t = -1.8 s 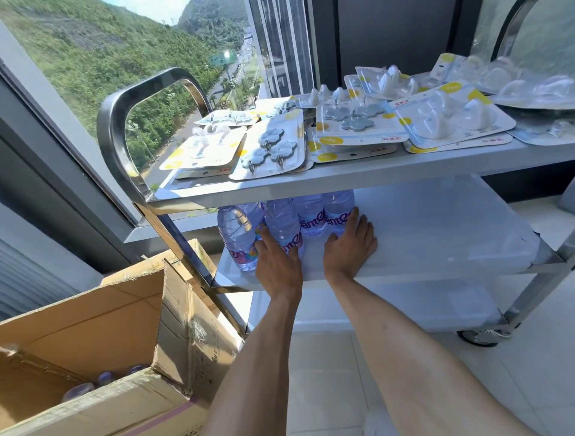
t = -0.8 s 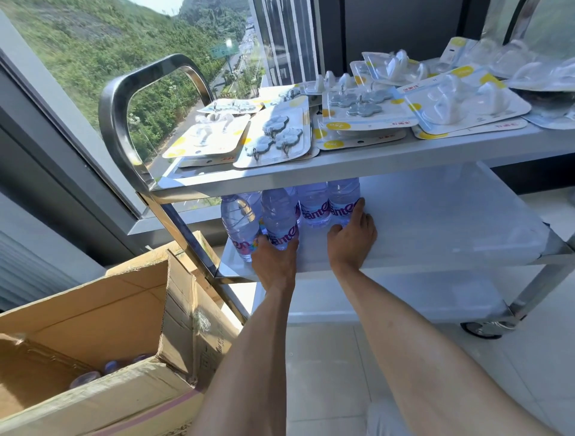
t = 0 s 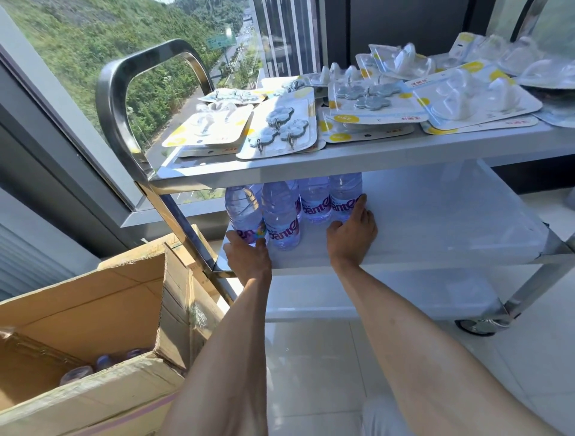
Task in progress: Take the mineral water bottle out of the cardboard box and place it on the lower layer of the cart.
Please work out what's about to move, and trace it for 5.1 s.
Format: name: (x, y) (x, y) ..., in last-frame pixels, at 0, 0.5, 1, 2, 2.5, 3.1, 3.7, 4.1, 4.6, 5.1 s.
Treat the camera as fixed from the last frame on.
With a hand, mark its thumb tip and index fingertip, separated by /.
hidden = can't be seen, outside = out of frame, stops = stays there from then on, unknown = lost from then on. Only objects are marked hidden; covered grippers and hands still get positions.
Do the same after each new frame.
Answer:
clear water bottle with blue cap: hidden hidden hidden (104, 427) outside (134, 360) (82, 327) (129, 349) (308, 304) (329, 222)
left hand: (263, 237)/(241, 234) (218, 272)/(213, 272) (69, 431)/outside (97, 366)/(94, 364) outside (130, 343)/(127, 350) (64, 282)/(93, 298) (113, 299)/(131, 320) (282, 263)/(278, 284) (276, 269)/(278, 273)
right hand: (342, 223)/(366, 198) (279, 252)/(294, 241) (113, 329)/(121, 318) (163, 355)/(176, 340) (162, 370)/(174, 357) (159, 328)/(168, 333) (80, 292)/(89, 308) (127, 297)/(130, 313) (277, 255)/(306, 265) (311, 215)/(335, 204)

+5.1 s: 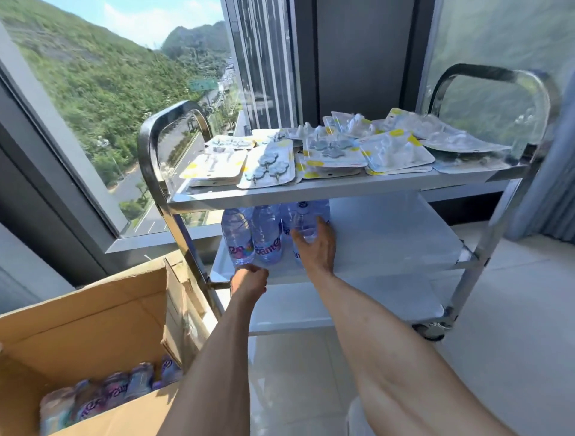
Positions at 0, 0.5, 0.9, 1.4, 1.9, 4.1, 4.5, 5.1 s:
clear water bottle with blue cap: (305, 234) (303, 234) (300, 229) (292, 230) stops
left hand: (265, 273)/(266, 277) (267, 270)/(268, 268) stops
right hand: (292, 230)/(309, 223) (294, 259)/(308, 247) (294, 252)/(306, 240) (285, 252)/(302, 240) (288, 262)/(304, 253) unknown

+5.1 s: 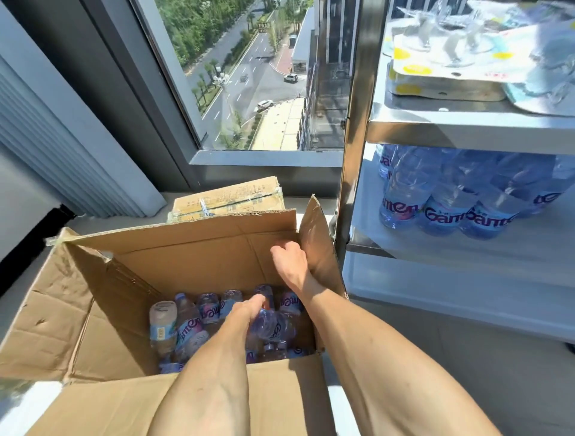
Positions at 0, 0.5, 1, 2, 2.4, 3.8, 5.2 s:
clear water bottle with blue cap: (271, 325) (248, 289) (279, 274) outside outside outside hidden
left hand: (264, 307)/(259, 316) (217, 309)/(232, 305) (274, 300)/(273, 301) outside outside/(557, 299) (474, 251)/(479, 268) (173, 321)/(161, 324)
right hand: (274, 249)/(277, 256) (243, 266)/(260, 267) (251, 248)/(285, 248) outside outside outside (271, 314)/(273, 313)

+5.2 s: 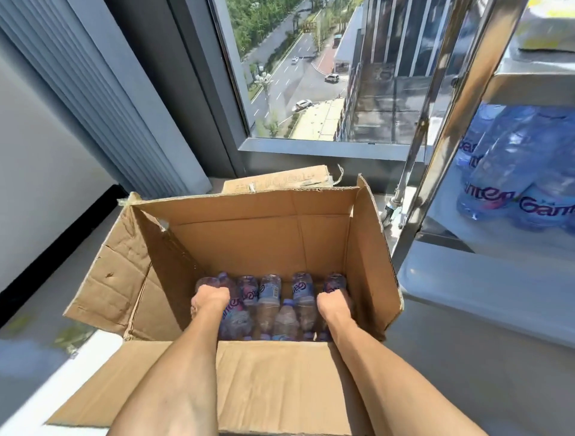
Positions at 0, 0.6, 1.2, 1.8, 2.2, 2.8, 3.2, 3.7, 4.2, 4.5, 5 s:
clear water bottle with blue cap: (205, 286) (204, 296) (201, 303) (227, 294) (281, 245) (363, 213) (473, 253) outside outside outside outside
left hand: (223, 295)/(211, 297) (240, 293)/(219, 282) (221, 310)/(206, 304) (208, 274)/(202, 285) (246, 247)/(262, 260) (346, 259)/(347, 238) (366, 188)/(369, 193) (502, 196)/(495, 197) (539, 243)/(510, 239) (573, 252)/(554, 235) (574, 256)/(569, 237)
right hand: (321, 300)/(322, 300) (302, 308)/(312, 302) (297, 316)/(307, 305) (301, 281)/(310, 285) (307, 210)/(306, 222) (373, 155)/(385, 169) (508, 206)/(504, 199) outside outside outside outside

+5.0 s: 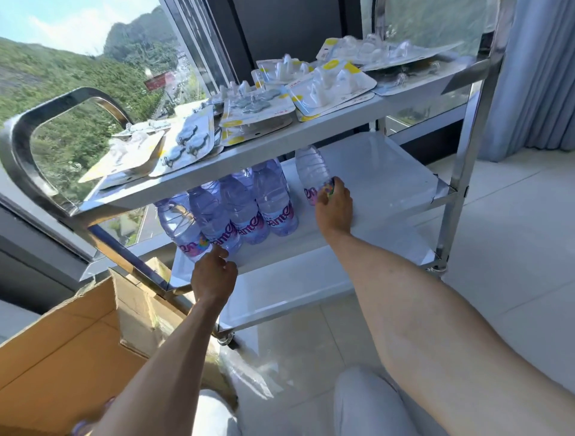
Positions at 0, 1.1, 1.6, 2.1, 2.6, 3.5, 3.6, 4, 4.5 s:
clear water bottle with blue cap: (314, 175) (307, 178) (301, 165) (291, 161) (291, 164) (291, 164) hidden hidden hidden
left hand: (229, 264)/(228, 253) (266, 234)/(238, 208) (274, 204)/(240, 179) (279, 207)/(247, 185) (277, 213)/(245, 186) (112, 299)/(106, 286) (69, 321)/(66, 307) outside/(28, 433) outside
right hand: (324, 194)/(334, 182) (307, 205)/(329, 187) (301, 192)/(317, 172) (297, 179)/(303, 163) (295, 190)/(306, 166) (162, 268)/(169, 272) (107, 290)/(119, 294) (62, 406)/(65, 399) (134, 379)/(144, 374)

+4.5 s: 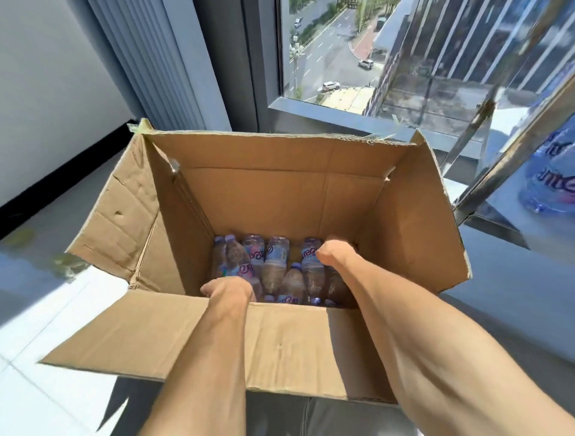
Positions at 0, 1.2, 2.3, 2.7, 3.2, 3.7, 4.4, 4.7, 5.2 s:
clear water bottle with blue cap: (292, 285) (292, 285) (294, 297) (302, 282) (309, 269) (301, 217) (400, 200) (486, 224) outside
left hand: (248, 307)/(233, 294) (294, 332)/(290, 327) (308, 318)/(304, 315) (281, 253)/(296, 269) (306, 275)/(307, 275) (305, 214)/(303, 224) (408, 259)/(402, 252) (500, 307)/(502, 298) outside
right hand: (320, 254)/(323, 254) (317, 302)/(323, 298) (324, 305)/(335, 303) (293, 291)/(303, 280) (314, 256)/(312, 266) (307, 189)/(300, 205) (440, 138)/(429, 148) outside/(559, 183) outside

